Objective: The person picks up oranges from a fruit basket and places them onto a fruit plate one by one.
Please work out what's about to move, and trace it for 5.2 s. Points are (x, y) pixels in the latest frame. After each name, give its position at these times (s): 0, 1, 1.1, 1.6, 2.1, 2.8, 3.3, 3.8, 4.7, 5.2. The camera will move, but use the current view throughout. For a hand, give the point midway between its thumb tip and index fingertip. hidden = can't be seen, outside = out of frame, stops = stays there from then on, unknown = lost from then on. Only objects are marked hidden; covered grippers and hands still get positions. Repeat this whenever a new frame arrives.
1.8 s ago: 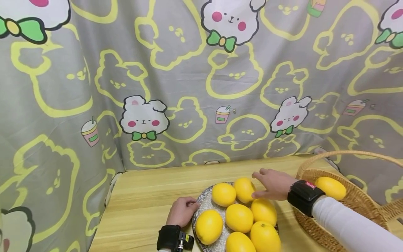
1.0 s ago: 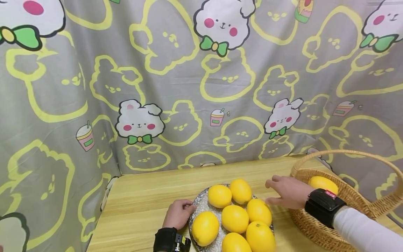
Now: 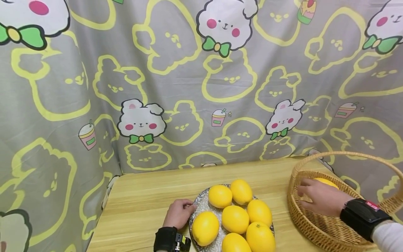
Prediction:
yellow-orange citrus fruit: (325, 186) (325, 186) (325, 186) (325, 186) (320, 184) (318, 184) (317, 183) (316, 187) (321, 194) (320, 194)
right hand: (303, 203) (313, 198) (313, 197) (318, 193) (323, 188) (323, 188) (319, 188) (314, 190) stops

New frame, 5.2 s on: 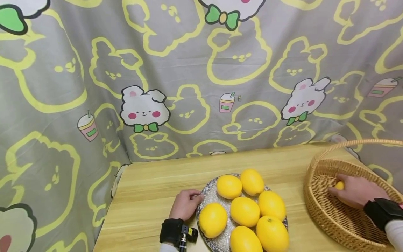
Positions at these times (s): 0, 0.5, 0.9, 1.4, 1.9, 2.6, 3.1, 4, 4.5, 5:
yellow-orange citrus fruit: (345, 190) (345, 190) (345, 191) (345, 192) (343, 192) (343, 193) (344, 193) (344, 191) (340, 182) (331, 180)
right hand: (338, 186) (338, 186) (338, 186) (337, 188) (336, 188) (335, 188) (335, 187) (337, 189) (331, 177) (320, 177)

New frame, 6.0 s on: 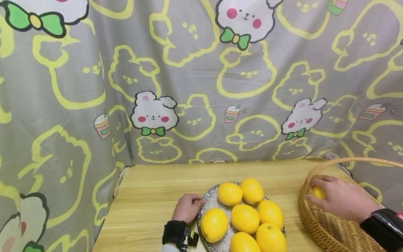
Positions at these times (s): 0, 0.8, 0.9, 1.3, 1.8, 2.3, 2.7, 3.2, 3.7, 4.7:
yellow-orange citrus fruit: (324, 195) (310, 191) (307, 190) (285, 193) (258, 200) (245, 202) (233, 200) (225, 200) (225, 200) (221, 200)
right hand: (312, 194) (298, 192) (295, 191) (274, 193) (249, 199) (235, 202) (224, 202) (217, 201) (216, 198) (213, 198)

